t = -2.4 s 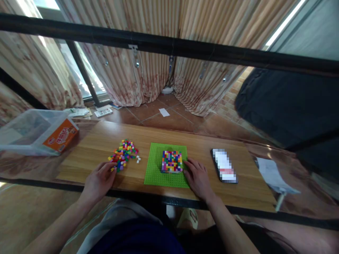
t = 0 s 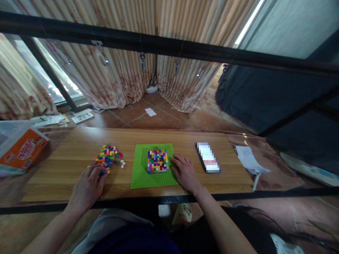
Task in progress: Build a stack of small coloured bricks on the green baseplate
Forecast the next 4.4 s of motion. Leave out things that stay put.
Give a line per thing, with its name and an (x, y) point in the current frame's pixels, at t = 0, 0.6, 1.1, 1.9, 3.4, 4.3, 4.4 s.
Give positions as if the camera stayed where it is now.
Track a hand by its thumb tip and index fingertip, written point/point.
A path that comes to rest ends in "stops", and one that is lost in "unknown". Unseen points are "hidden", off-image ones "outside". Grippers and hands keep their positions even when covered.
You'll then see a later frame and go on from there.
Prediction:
small blue brick: (104, 172) (109, 168) (112, 162) (111, 166) hidden hidden hidden
left hand: (107, 174)/(106, 171) (111, 168)/(109, 164) (115, 163)/(115, 160) (110, 164)/(114, 155) (109, 158)/(109, 155) (105, 180)/(95, 167) (108, 175)/(99, 165)

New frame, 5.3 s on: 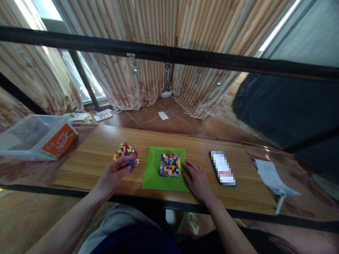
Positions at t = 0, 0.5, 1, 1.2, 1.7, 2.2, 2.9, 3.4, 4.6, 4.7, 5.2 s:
small blue brick: (131, 164) (156, 164) (169, 161) (169, 161) (170, 160) (171, 160) (174, 161) (175, 161) (174, 162) hidden hidden
left hand: (135, 166)/(135, 159) (157, 168)/(157, 164) (166, 164)/(170, 161) (167, 162)/(170, 161) (169, 161)/(172, 160) (170, 162)/(172, 160) (174, 164)/(175, 160) (172, 163)/(175, 165) (171, 163)/(175, 161) (171, 164)/(174, 162) (176, 167)/(175, 163)

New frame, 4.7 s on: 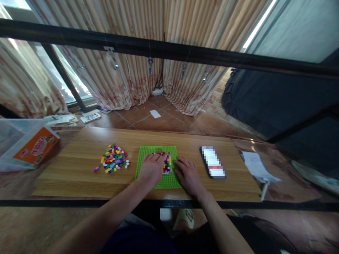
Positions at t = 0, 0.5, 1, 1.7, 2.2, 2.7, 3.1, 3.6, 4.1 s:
left hand: (162, 163)/(166, 161) (167, 166)/(167, 161) (169, 168)/(167, 162) (176, 174)/(172, 154) (169, 170)/(168, 154) (117, 163)/(117, 158) (116, 162)/(116, 160) (119, 158)/(119, 156) (119, 160)/(120, 158)

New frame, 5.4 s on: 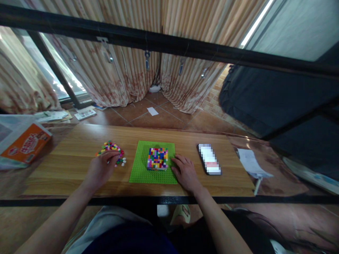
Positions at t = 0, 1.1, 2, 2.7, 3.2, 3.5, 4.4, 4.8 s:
small purple brick: (119, 155) (161, 159) stops
left hand: (119, 156)/(122, 156) (159, 159)/(161, 160) (162, 159)/(160, 162) (162, 159)/(161, 161) (163, 158)/(161, 161) (163, 158)/(162, 162) (165, 159)/(165, 157) (166, 160)/(166, 158)

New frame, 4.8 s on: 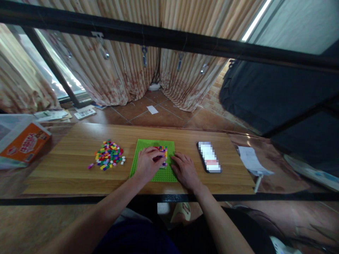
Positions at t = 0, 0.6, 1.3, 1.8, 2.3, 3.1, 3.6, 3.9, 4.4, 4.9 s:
left hand: (165, 158)/(165, 157) (165, 159)/(165, 156) (161, 157)/(164, 155) (161, 158)/(164, 155) (161, 159)/(164, 156) (160, 163)/(165, 158) stops

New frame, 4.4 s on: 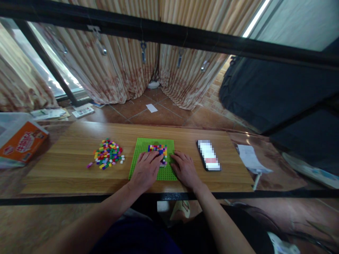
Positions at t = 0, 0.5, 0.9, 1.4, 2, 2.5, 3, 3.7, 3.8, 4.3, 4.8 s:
small pink brick: (90, 164) (90, 164) (90, 164) (90, 164) (90, 164) (90, 164) (90, 164) (95, 163) (96, 163) (99, 162) (103, 156)
left hand: (159, 164)/(165, 156) (160, 163)/(163, 158) (159, 163)/(163, 159) (159, 164)/(164, 158) (160, 164)/(164, 157) (160, 164)/(164, 154) (138, 172)/(144, 162) (90, 165)/(90, 167) (89, 165)/(89, 168) (101, 163)/(103, 164) (109, 160)/(107, 160)

